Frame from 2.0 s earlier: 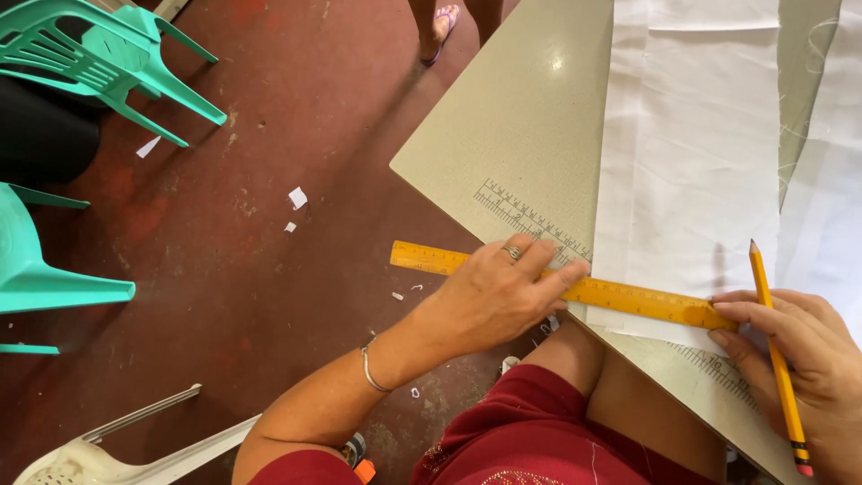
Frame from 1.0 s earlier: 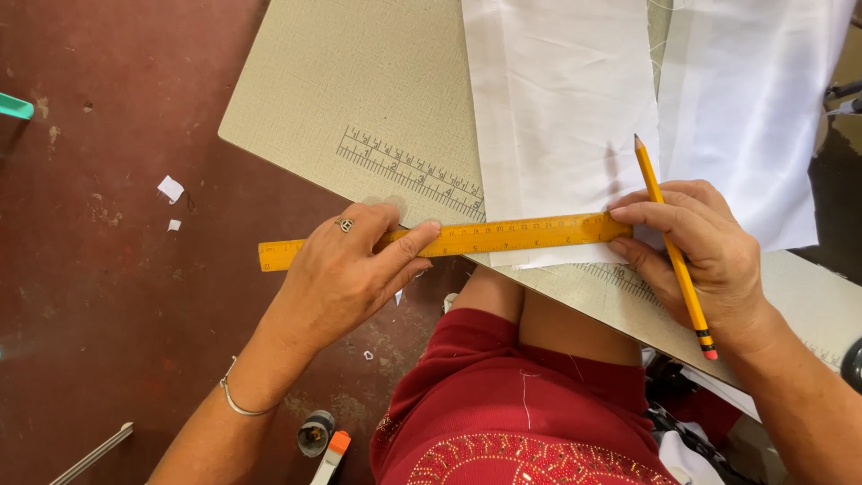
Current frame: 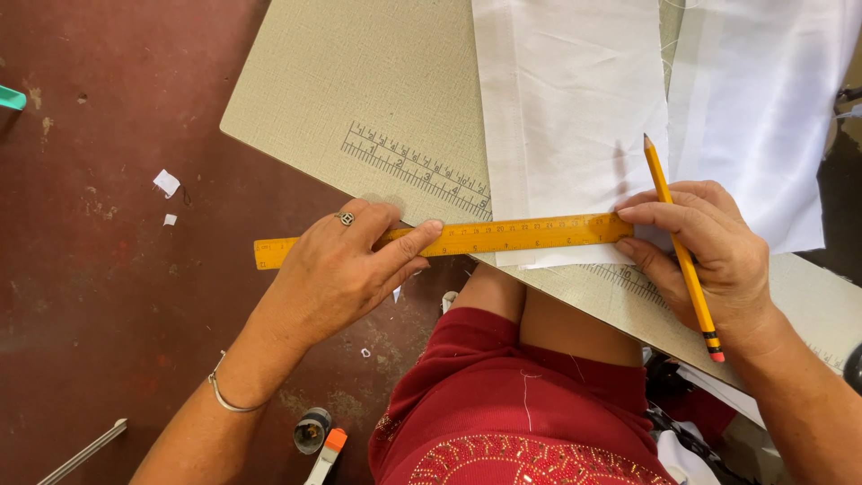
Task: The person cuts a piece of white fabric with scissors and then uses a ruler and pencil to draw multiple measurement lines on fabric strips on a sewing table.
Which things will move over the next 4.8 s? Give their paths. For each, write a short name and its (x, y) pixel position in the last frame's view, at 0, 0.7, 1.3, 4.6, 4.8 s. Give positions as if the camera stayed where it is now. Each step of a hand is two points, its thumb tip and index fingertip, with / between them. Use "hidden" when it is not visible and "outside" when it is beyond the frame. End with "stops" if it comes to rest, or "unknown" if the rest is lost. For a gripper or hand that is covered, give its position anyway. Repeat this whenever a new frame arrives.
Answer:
yellow pencil: (681, 249) (682, 248) (758, 226) (718, 347) (718, 351)
white fabric strip: (571, 47) (571, 47) (571, 47) (571, 47) outside
right hand: (620, 236)/(629, 215) (620, 234)/(627, 214) (714, 202)/(717, 161) (706, 332)/(738, 309) (706, 312)/(742, 286)

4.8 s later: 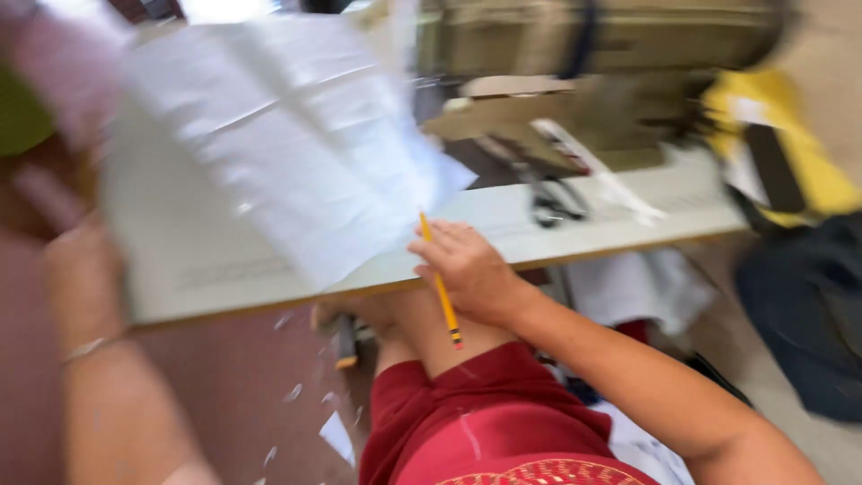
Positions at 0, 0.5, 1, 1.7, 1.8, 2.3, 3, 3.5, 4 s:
yellow ruler: hidden (32, 325) (53, 294) (169, 285) (173, 282) (166, 269) stops
yellow pencil: (440, 280) (322, 337) (362, 325) (286, 190) (287, 192) (277, 202) stops
white fabric strip: (242, 148) (181, 214) (215, 195) (233, 198) stops
left hand: (133, 244)/(134, 243) (37, 323)/(57, 357) (67, 277)/(66, 302) (171, 287)/(156, 289) (173, 285)/(159, 286) (184, 268)/(178, 253) (191, 264)/(184, 249) stops
right hand: (415, 269)/(407, 245) (303, 337)/(284, 326) (342, 329)/(317, 314) (266, 198)/(249, 186) stops

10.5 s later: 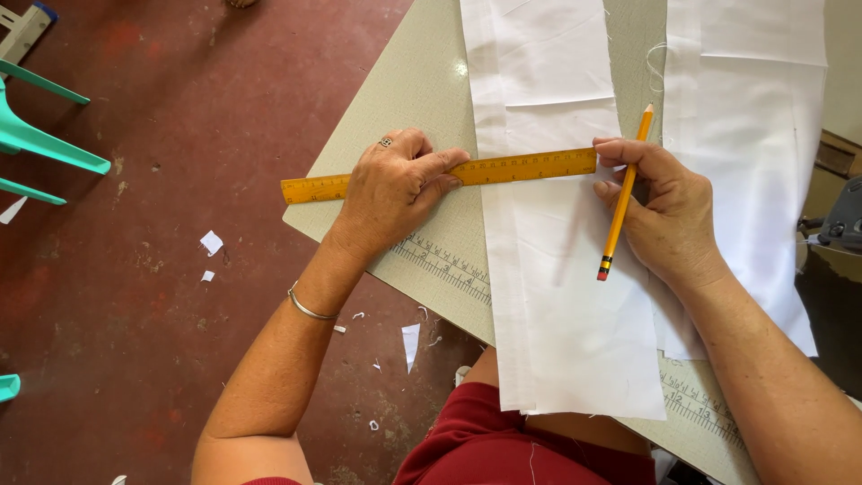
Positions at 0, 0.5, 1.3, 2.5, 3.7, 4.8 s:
yellow ruler: (440, 175) (446, 173) (448, 171) (446, 169) (410, 139) (428, 133)
yellow pencil: (626, 193) (632, 192) (616, 194) (703, 182) (519, 349) (544, 395)
white fabric strip: (550, 137) (550, 137) (550, 137) (550, 137) (558, 182) (531, 309)
left hand: (456, 177)/(464, 154) (462, 174)/(470, 151) (466, 169)/(487, 162) (463, 172)/(488, 168) (427, 135)/(436, 118) (448, 129)/(467, 114)
right hand: (602, 189)/(602, 153) (608, 185)/(608, 153) (606, 196)/(592, 161) (645, 157)/(627, 160) (494, 342)/(484, 294) (517, 382)/(510, 346)

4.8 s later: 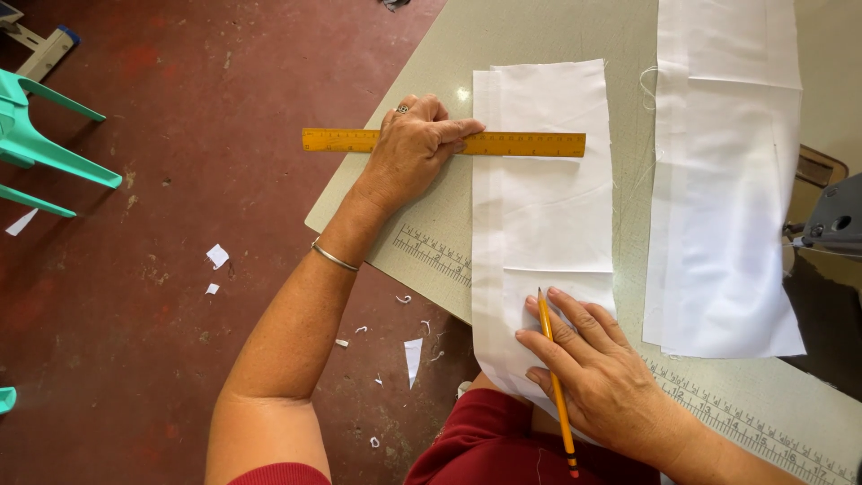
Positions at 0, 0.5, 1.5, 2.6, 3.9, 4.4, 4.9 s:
yellow pencil: (556, 383) (557, 384) (517, 255) (516, 257) (678, 101) (682, 114) (545, 254)
left hand: (463, 138)/(481, 124) (460, 138)/(481, 128) (461, 139)/(488, 134) (459, 142)/(487, 136) (531, 206)/(510, 149) (523, 188)/(518, 149) (475, 125)/(470, 117)
right hand: (530, 372)/(523, 337) (531, 372)/(521, 337) (496, 250)/(491, 217) (494, 252)/(488, 219) (619, 109)/(606, 129) (620, 105)/(605, 111) (522, 244)/(516, 218)

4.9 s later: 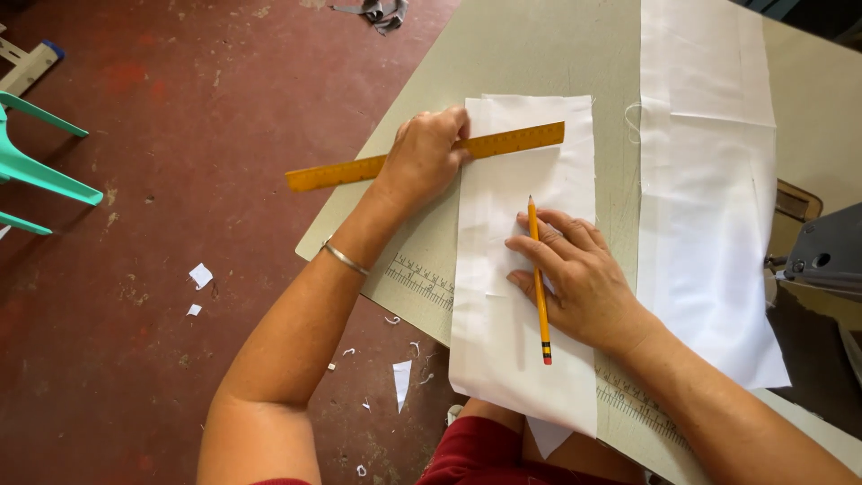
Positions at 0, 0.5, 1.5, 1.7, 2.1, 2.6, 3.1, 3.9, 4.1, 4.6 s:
yellow ruler: (426, 156) (436, 108) (431, 110) (429, 112) (426, 111) (424, 108) (417, 105) (541, 207) stops
yellow pencil: (539, 279) (539, 282) (540, 288) (582, 264) (671, 68) (628, 45) (604, 189) (594, 227) (593, 222) (598, 222)
left hand: (468, 150)/(463, 142) (474, 98)/(480, 102) (472, 102)/(479, 101) (470, 103)/(477, 103) (468, 104)/(476, 104) (466, 103)/(475, 104) (457, 87)/(464, 88) (543, 171)/(539, 115) (560, 224)/(543, 135) (561, 244)/(549, 141)
right hand: (516, 269)/(511, 243) (513, 277)/(510, 246) (514, 282)/(513, 253) (555, 244)/(545, 205) (612, 75)/(597, 95) (580, 63)/(580, 85) (586, 170)/(580, 149) (571, 229)/(581, 184) (575, 228)/(580, 183) (579, 226)/(582, 183)

